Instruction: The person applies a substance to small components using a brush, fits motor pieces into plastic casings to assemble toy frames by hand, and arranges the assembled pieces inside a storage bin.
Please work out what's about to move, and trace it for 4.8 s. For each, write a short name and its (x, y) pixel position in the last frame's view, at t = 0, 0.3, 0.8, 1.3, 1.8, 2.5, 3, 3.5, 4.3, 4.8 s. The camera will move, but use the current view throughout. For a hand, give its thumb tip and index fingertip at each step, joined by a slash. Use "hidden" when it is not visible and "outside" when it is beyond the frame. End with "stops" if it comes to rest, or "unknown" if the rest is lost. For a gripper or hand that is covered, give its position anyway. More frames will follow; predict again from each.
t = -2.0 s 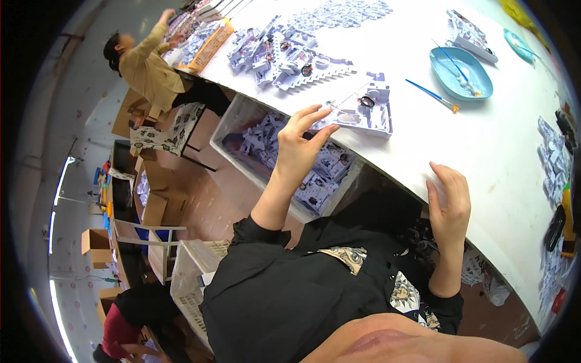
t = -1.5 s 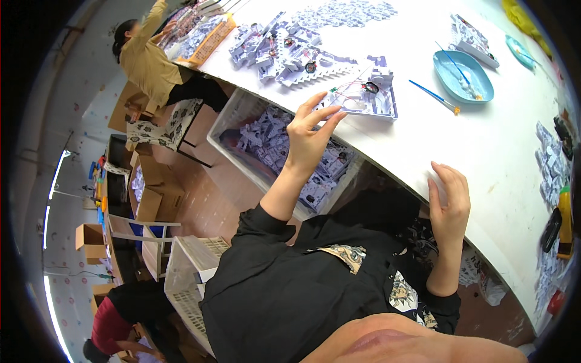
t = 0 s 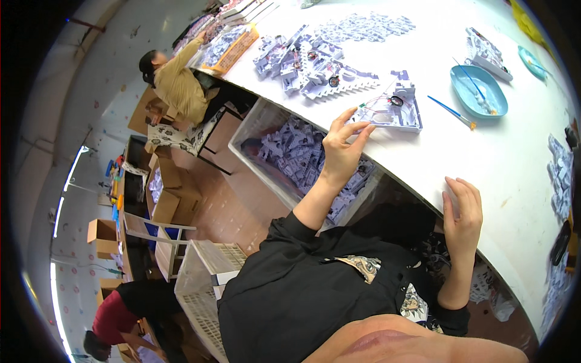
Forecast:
lavender toothed toy casing with wiring: (395, 108) (397, 110) (365, 73) (351, 70) stops
left hand: (372, 129)/(369, 121) (371, 130)/(369, 122) (347, 98)/(343, 92) (340, 90)/(333, 87) (346, 95)/(334, 82) (425, 134)/(431, 123) (438, 167)/(447, 157) (443, 167)/(452, 161) (428, 145)/(438, 137) (385, 33)/(384, 22)

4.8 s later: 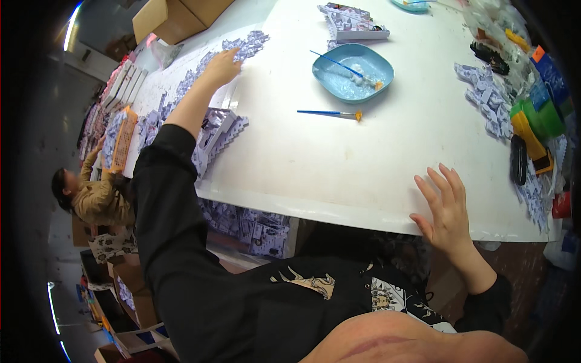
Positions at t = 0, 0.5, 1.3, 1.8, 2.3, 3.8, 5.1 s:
small lavender motor housing piece: hidden hidden (282, 59) (281, 66) (279, 76) stops
left hand: (238, 61)/(235, 48) (275, 42)/(262, 31) (293, 66)/(278, 49) (308, 82)/(291, 56) (388, 192)/(389, 162) (379, 187)/(382, 170) (373, 184)/(376, 167)
right hand: (413, 214)/(420, 179) (411, 218)/(420, 181) (413, 215)/(420, 180) (414, 203)/(420, 172) (427, 197)/(431, 171) (443, 126)/(450, 123) (459, 108)/(466, 86)

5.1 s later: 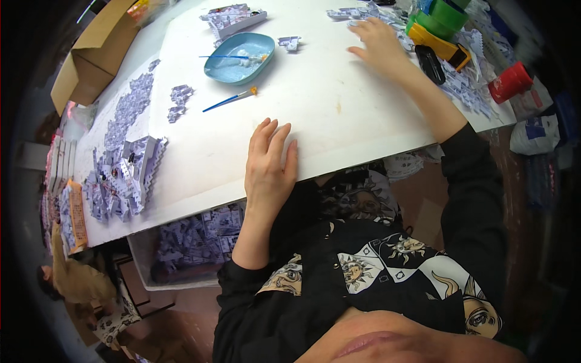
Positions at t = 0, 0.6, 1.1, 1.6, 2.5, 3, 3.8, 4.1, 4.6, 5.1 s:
blue paintbrush with orange bristles: (231, 100) (231, 100) (231, 100) (231, 100) (231, 100) (231, 100) (218, 79) stops
left hand: (290, 144)/(286, 127) (300, 144)/(293, 127) (295, 148)/(294, 129) (190, 158)/(182, 145) (177, 162)/(174, 152) (203, 146)/(200, 137) (198, 103)/(197, 100) (206, 93)/(199, 84) (172, 115)/(173, 103) (191, 117)/(186, 106)
right hand: (353, 47)/(352, 26) (366, 33)/(368, 30) (366, 128)/(350, 113) (363, 131)/(361, 111) (465, 106)/(476, 98) (435, 96)/(438, 83) (428, 96)/(434, 84) (428, 95)/(433, 85) (434, 95)/(437, 86) (435, 95)/(438, 88)

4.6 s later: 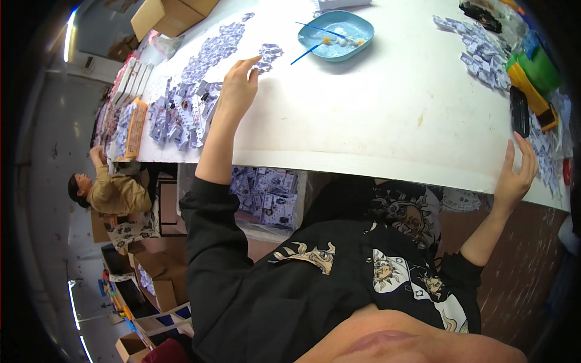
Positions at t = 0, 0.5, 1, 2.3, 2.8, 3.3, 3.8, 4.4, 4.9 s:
lavender toothed toy casing with wiring: (343, 3) (343, 3) (343, 3) outside (451, 113) (453, 116) (453, 124) (452, 122) (442, 119)
small grey motor with blue cap: hidden hidden hidden hidden hidden (442, 127) (442, 127) (427, 118) (412, 110)
small lavender motor housing piece: (261, 66) (268, 69) (264, 82) stops
left hand: (256, 69)/(259, 58) (275, 76)/(272, 64) (259, 103)/(253, 85) (257, 127)/(258, 117) (381, 114)/(390, 103) (437, 116)/(439, 109) (442, 109)/(443, 100) (447, 117)/(434, 103) (426, 87)/(420, 92)
right hand: (511, 143)/(517, 135) (512, 144)/(517, 137) (510, 143)/(516, 136) (429, 22)/(432, 18) (461, 144)/(469, 137) (459, 132)/(459, 124) (448, 111)/(445, 108) (461, 96)/(461, 89) (436, 110)/(436, 92)

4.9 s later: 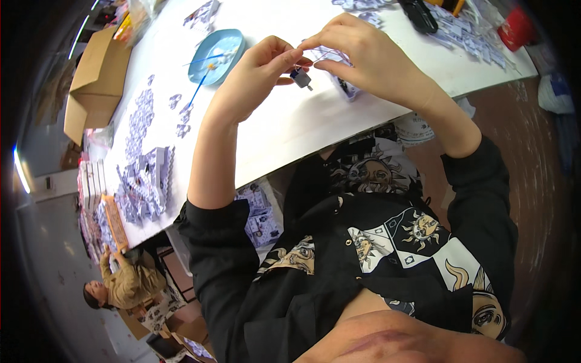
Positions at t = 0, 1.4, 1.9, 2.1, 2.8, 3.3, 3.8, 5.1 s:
blue paintbrush with orange bristles: (202, 84) (202, 84) (202, 84) (202, 84) (202, 84) (202, 84) (190, 67) (225, 135)
small grey motor with blue cap: (300, 78) (266, 131) (278, 129) (281, 124) stops
small lavender motor housing piece: (186, 113) (186, 113) (184, 110) (187, 110) (276, 132) stops
left hand: (298, 49)/(301, 57) (259, 141)/(259, 122) (188, 113)/(179, 108) (193, 113)/(182, 104) (286, 139)/(270, 113) (209, 116)/(210, 109) (172, 66)/(181, 65) (191, 135)/(209, 131)
right hand: (318, 62)/(308, 47) (278, 132)/(265, 119) (294, 128)/(279, 122) (296, 125)/(284, 119) (301, 123)/(286, 117) (300, 137)/(294, 124) (297, 138)/(296, 125) (296, 131)/(294, 124)

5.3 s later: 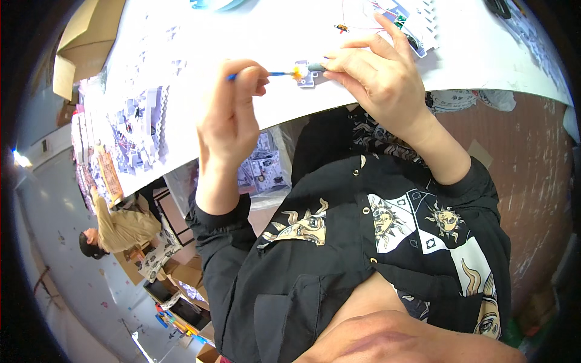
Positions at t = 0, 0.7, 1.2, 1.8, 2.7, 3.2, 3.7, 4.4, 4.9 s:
blue paintbrush with orange bristles: (271, 74) (292, 79) (282, 69) (254, 68) (213, 7) stops
small lavender motor housing piece: (305, 75) (305, 75) (305, 75) (305, 75) (305, 75) (305, 75) (305, 75) (297, 91) (300, 77)
left hand: (245, 69)/(257, 71) (287, 90)/(290, 79) (272, 64)/(275, 64) (228, 58)/(242, 64) (173, 73)/(164, 64) (255, 82)/(243, 62) (253, 82)/(241, 62) (305, 101)/(300, 84) (287, 101)/(279, 78)
right hand: (330, 76)/(331, 66) (329, 76)/(330, 64) (327, 75)/(328, 65) (329, 75)/(329, 64) (335, 76)/(332, 57) outside unknown

